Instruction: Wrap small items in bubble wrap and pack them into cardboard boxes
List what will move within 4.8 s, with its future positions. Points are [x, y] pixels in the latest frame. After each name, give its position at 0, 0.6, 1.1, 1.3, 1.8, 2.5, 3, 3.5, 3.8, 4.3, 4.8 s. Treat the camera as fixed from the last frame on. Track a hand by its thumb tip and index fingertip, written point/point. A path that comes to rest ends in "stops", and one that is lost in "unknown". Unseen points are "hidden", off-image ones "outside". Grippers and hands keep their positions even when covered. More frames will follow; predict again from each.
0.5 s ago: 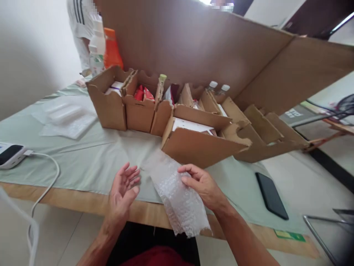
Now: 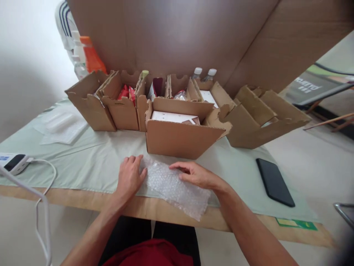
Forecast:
wide bubble wrap sheet: [173, 187] [129, 177] [54, 112] [71, 112] [71, 112] hidden hidden hidden hidden hidden hidden
narrow bubble wrap strip: [61, 124] [61, 124] [51, 120] [46, 119] [33, 114] [140, 171] [156, 173] [161, 181] [157, 182] [160, 181] [137, 191]
left hand: [142, 167]/[142, 156] [90, 152]/[94, 146] [28, 84]/[24, 83] [43, 81]/[37, 75] [28, 118]/[27, 115] [131, 196]/[142, 182] [126, 170]/[124, 158] [118, 170]/[120, 156] [135, 178]/[139, 169] [120, 175]/[119, 168] [112, 149]/[113, 147]
right hand: [180, 177]/[168, 170] [143, 172]/[141, 170] [125, 162]/[124, 164] [127, 164]/[124, 165] [122, 164]/[121, 169] [169, 164]/[164, 162] [183, 182]/[182, 174] [205, 192]/[202, 191] [171, 188]/[165, 179] [202, 177]/[199, 169] [171, 215]/[165, 192]

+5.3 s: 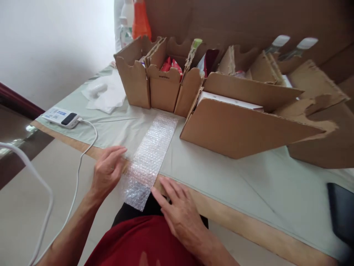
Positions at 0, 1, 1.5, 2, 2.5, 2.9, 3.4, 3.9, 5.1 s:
narrow bubble wrap strip: [149, 157] [150, 149] [149, 154] [152, 158] [168, 174] [265, 169] [308, 121] [286, 118] hidden
open cardboard box with white carton: [243, 124] [243, 124] [243, 124] [243, 124] [243, 124] [243, 124] [244, 125] [259, 114] hidden
left hand: [121, 154]/[129, 148] [138, 173]/[139, 155] [140, 167]/[142, 156] [138, 161]/[136, 151] [167, 169]/[157, 151] [221, 133]/[235, 96] [216, 118]/[228, 114] [217, 118]/[237, 97] [251, 131]/[241, 98]
right hand: [168, 200]/[153, 189] [154, 176]/[147, 172] [156, 176]/[151, 169] [157, 172]/[153, 164] [175, 189]/[181, 164] [288, 186]/[284, 173] [323, 108]/[320, 115] [315, 107]/[307, 108] outside

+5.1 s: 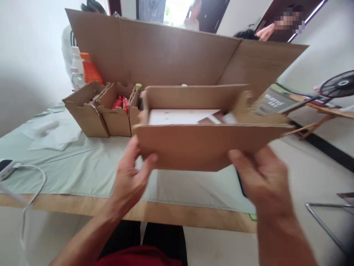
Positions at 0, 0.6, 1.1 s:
narrow bubble wrap strip: [229, 119] [238, 162] [261, 191]
open cardboard box with white carton: [199, 133] [211, 168] [236, 175]
left hand: [152, 147]/[146, 129] [178, 168]/[175, 149] [203, 164]/[196, 148]
right hand: [225, 143]/[222, 138] [236, 184]/[232, 180] unknown

